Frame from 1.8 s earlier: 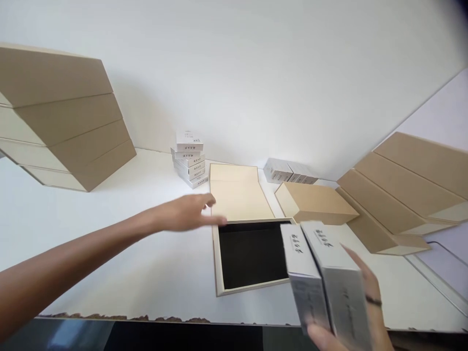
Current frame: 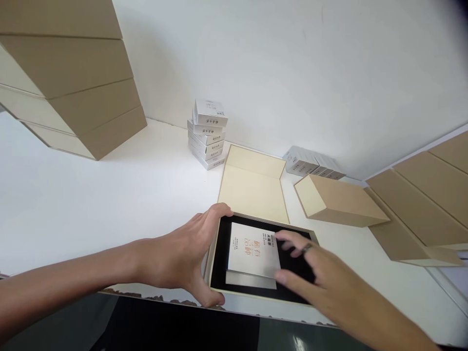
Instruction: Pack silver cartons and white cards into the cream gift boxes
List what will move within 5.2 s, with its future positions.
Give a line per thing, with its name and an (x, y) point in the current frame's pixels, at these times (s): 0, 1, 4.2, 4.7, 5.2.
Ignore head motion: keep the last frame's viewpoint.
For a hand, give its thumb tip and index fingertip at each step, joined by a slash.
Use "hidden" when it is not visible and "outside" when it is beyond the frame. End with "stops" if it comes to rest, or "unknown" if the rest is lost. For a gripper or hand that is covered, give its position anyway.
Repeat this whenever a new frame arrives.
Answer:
silver carton with orange lettering: (253, 252) (244, 263) stops
pair of silver cartons: (209, 117) (209, 117) (287, 258) (291, 273) (292, 276)
right hand: (279, 269)/(275, 231) (252, 302)/(243, 240) (305, 322)/(273, 230) (299, 314)/(266, 238) (295, 312)/(271, 265)

